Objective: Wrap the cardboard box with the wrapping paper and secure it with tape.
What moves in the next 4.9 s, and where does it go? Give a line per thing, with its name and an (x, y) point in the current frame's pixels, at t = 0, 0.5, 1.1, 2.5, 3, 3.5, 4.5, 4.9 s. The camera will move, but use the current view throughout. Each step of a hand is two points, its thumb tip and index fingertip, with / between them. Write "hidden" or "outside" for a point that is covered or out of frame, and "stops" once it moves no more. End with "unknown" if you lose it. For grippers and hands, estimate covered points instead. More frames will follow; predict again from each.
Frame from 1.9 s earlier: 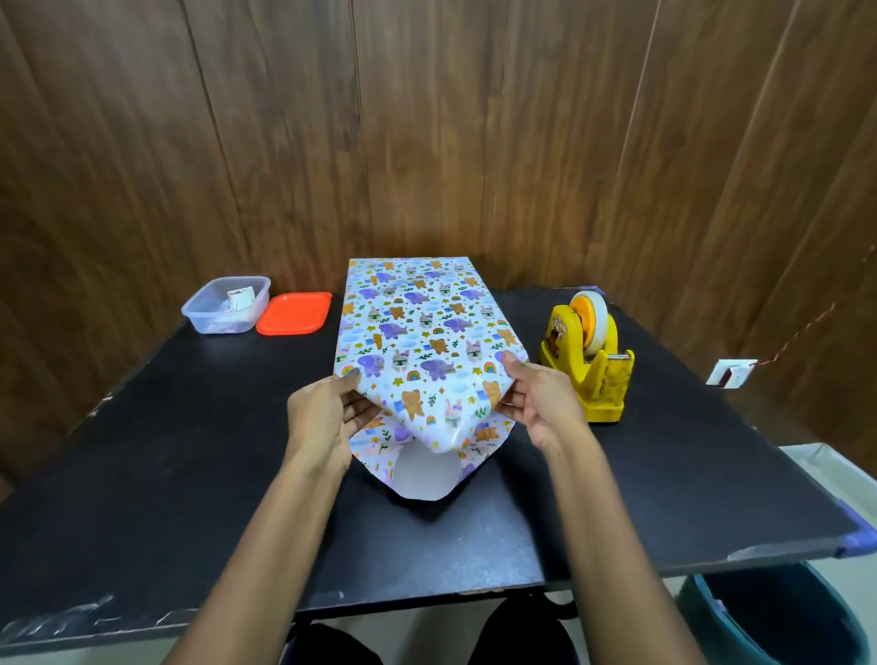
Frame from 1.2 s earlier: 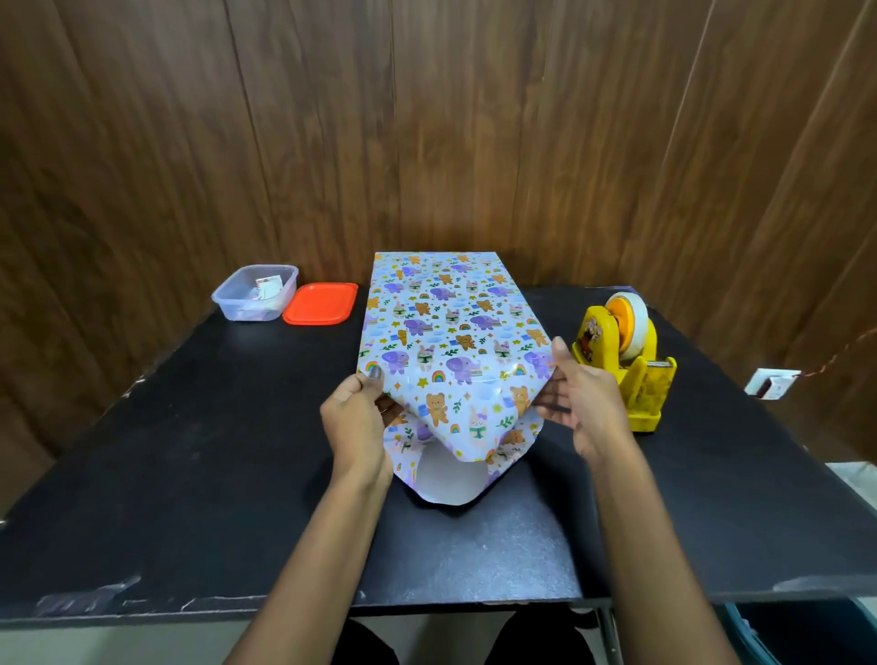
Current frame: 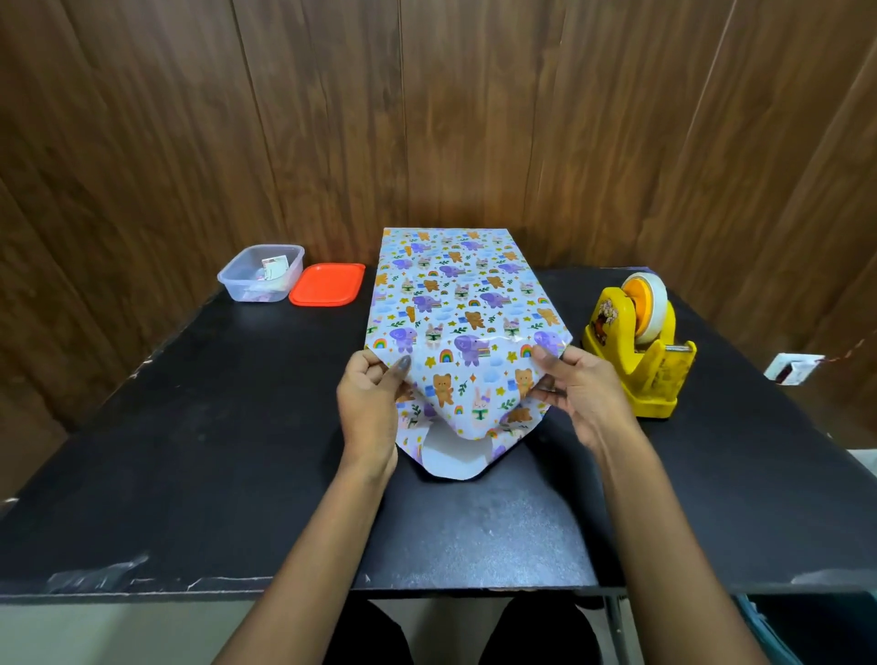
left hand: (411, 360)/(399, 361) (432, 378)/(418, 392) (427, 374)/(376, 349) (424, 394)/(432, 322) (425, 394)/(433, 321) (426, 393)/(432, 322) (424, 393)/(472, 318) (425, 385)/(485, 329)
right hand: (529, 350)/(527, 353) (500, 384)/(503, 376) (488, 389)/(504, 399) (660, 330)/(673, 340) (669, 348)/(665, 372) (670, 347)/(651, 371) (504, 383)/(505, 400) (504, 369)/(505, 386)

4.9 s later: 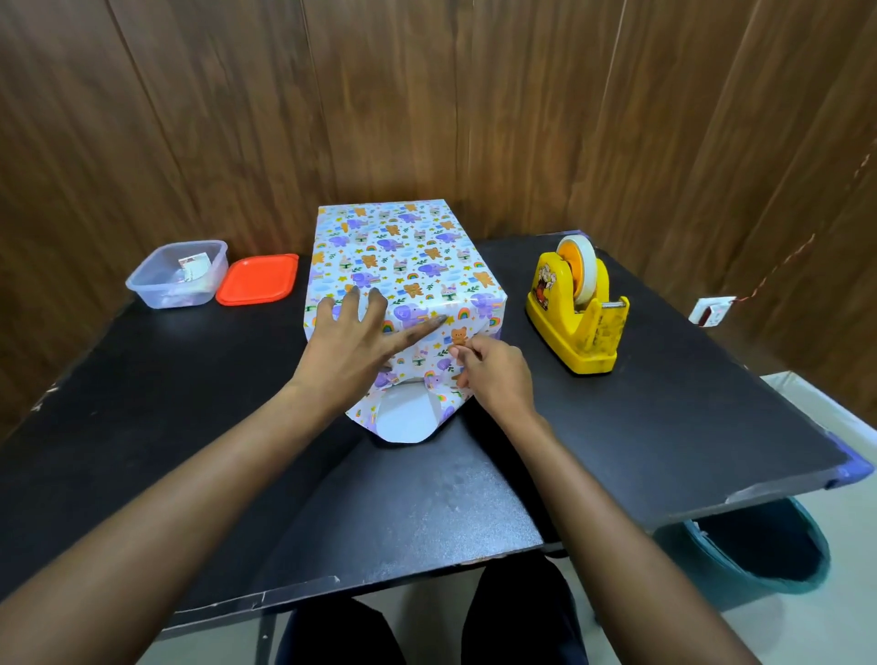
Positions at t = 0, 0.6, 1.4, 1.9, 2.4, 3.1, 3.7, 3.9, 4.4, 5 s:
left hand: (376, 372)/(429, 308) (372, 373)/(419, 305) (384, 327)/(393, 283) (378, 331)/(387, 289) (363, 353)/(380, 296) (366, 341)/(386, 290) (376, 349)/(388, 289) (371, 355)/(383, 301) (354, 323)/(384, 293) (322, 292)/(313, 268)
right hand: (454, 346)/(457, 362) (479, 346)/(505, 372) (608, 292)/(614, 296) (606, 305)/(605, 332) (478, 342)/(479, 349) (364, 356)/(354, 364) (352, 354)/(331, 353) (352, 347)/(330, 342) (336, 372)/(324, 377) (502, 296)/(478, 326)

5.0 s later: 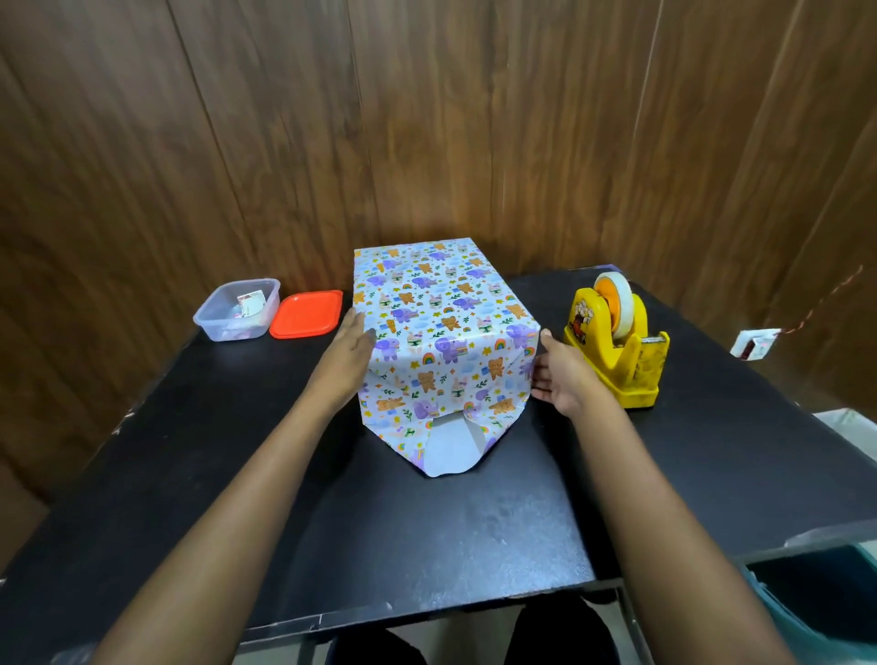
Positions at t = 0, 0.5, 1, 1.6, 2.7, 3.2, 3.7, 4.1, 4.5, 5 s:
box in animal-print wrapping paper: (438, 326) (477, 300) (432, 340) (435, 342) (427, 322) stops
left hand: (372, 327)/(363, 305) (443, 369)/(465, 364) (336, 401)/(369, 407) (369, 370)/(400, 409) (391, 373)/(389, 361) (397, 397)/(388, 408) (453, 346)/(437, 303) (442, 392)/(447, 323) stops
right hand: (540, 331)/(516, 359) (519, 203)/(504, 230) (426, 329)/(417, 333) (537, 330)/(537, 366) (485, 354)/(486, 356) (472, 380)/(490, 390) (468, 373)/(489, 387) (475, 378)/(494, 395) (626, 295)/(650, 300) (651, 329)/(644, 330)

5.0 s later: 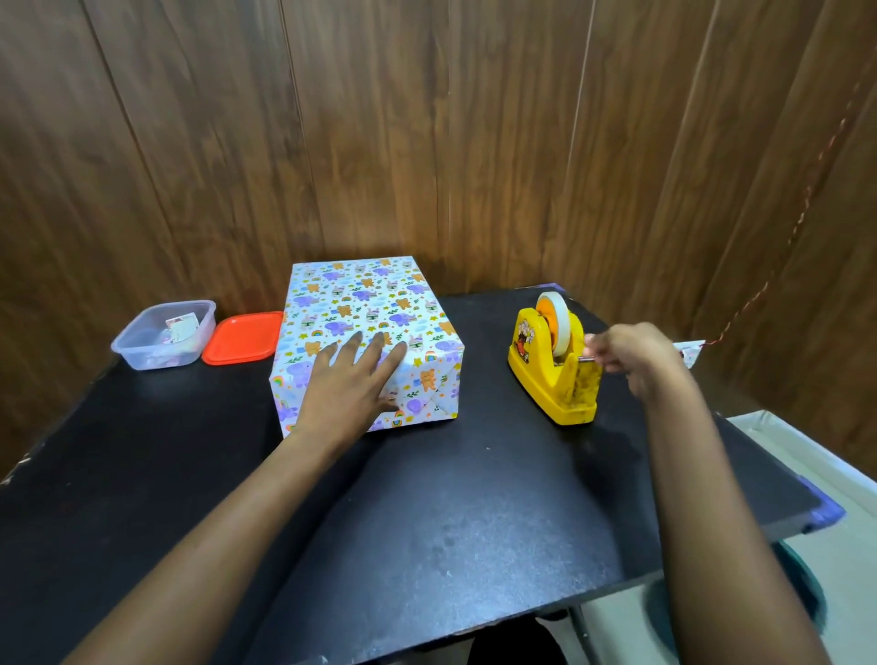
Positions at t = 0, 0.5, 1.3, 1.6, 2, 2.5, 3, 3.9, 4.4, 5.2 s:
right hand: (587, 347)/(580, 348) (590, 353)/(577, 372) (428, 390)/(426, 413) (424, 384)/(439, 409) (439, 402)/(438, 420) (427, 385)/(429, 395) (443, 404)/(448, 418) (440, 415)/(426, 376) (436, 398)/(438, 408) (429, 387)/(468, 399)

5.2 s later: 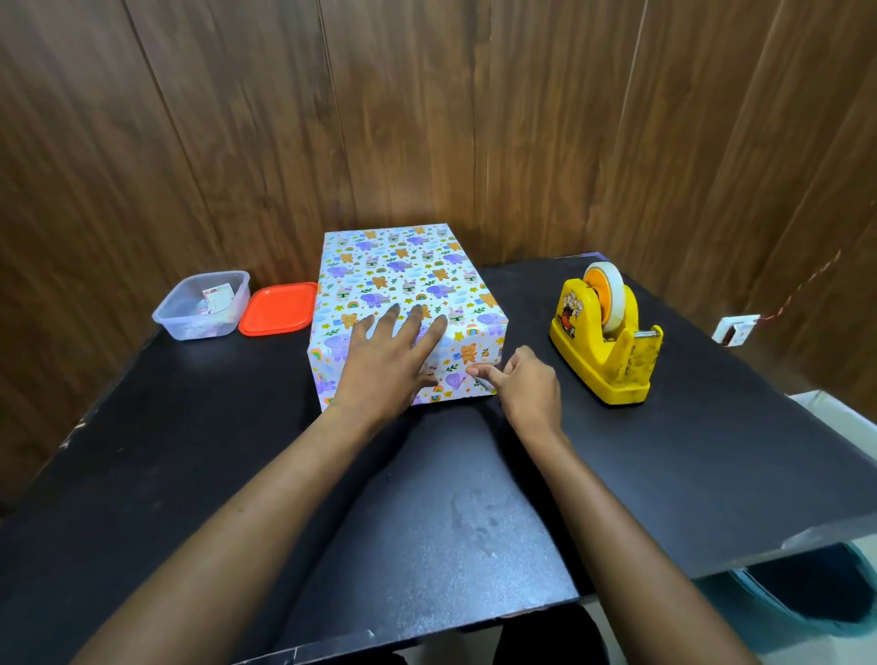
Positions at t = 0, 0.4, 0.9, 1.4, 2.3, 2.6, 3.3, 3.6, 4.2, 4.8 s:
left hand: (429, 395)/(431, 321) (414, 394)/(427, 325) (360, 370)/(355, 308) (368, 361)/(358, 310) (365, 382)/(353, 334) (356, 373)/(352, 332) (373, 387)/(352, 336) (370, 391)/(350, 341) (363, 378)/(353, 329) (345, 328)/(356, 324)
right hand: (469, 362)/(510, 375) (510, 358)/(521, 369) (622, 306)/(632, 325) (644, 331)/(650, 359) (374, 392)/(369, 401) (368, 379)/(358, 390) (360, 392)/(370, 413) (377, 399)/(388, 407) (382, 404)/(396, 419) (493, 311)/(488, 318)

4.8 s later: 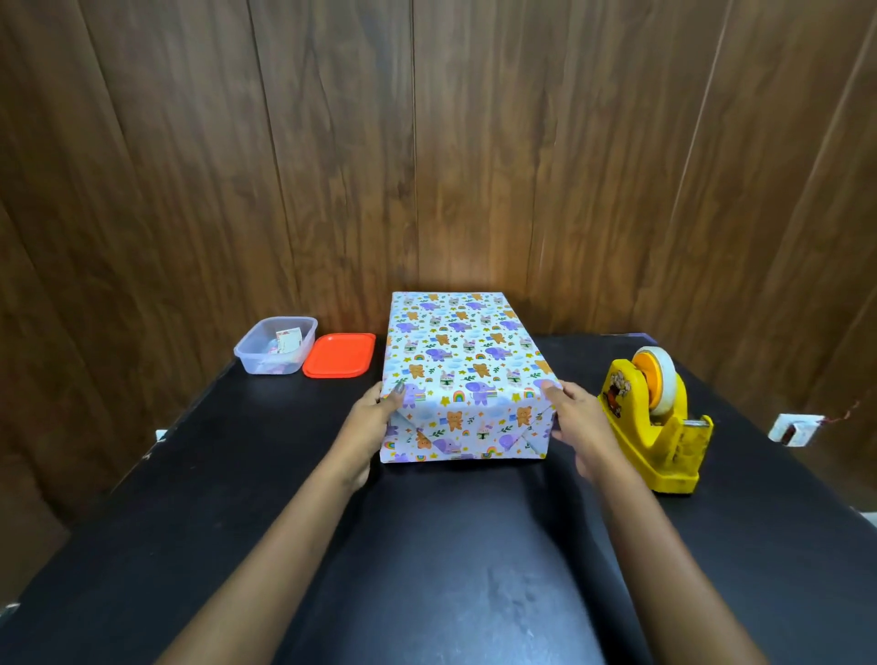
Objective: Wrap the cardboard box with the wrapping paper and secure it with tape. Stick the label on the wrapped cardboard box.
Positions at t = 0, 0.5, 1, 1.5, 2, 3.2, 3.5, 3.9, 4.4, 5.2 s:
clear plastic container: (275, 346) (275, 346) (275, 346) (275, 338) (257, 362) (199, 476) stops
orange plastic lid: (340, 355) (340, 355) (340, 355) (333, 349) (337, 373) (334, 462) stops
white floral gift label: (289, 339) (289, 339) (289, 339) (289, 339) (289, 339) (239, 423) (293, 390) (343, 393) (379, 397) (367, 411)
left hand: (405, 383)/(414, 380) (417, 385)/(427, 382) (340, 359)/(358, 360) (271, 342)/(277, 337) (257, 393)/(263, 392) (219, 435)/(214, 437) (252, 390)/(258, 409) (343, 381)/(345, 379) (381, 365)/(385, 363) (366, 374)/(374, 365)
right hand: (542, 383)/(536, 388) (559, 388)/(560, 393) (520, 343)/(506, 355) (314, 331)/(316, 335) (309, 394)/(304, 387) (272, 389)/(252, 396) (317, 364)/(310, 362) (359, 352)/(358, 363) (393, 358)/(391, 362) (374, 364)/(378, 376)

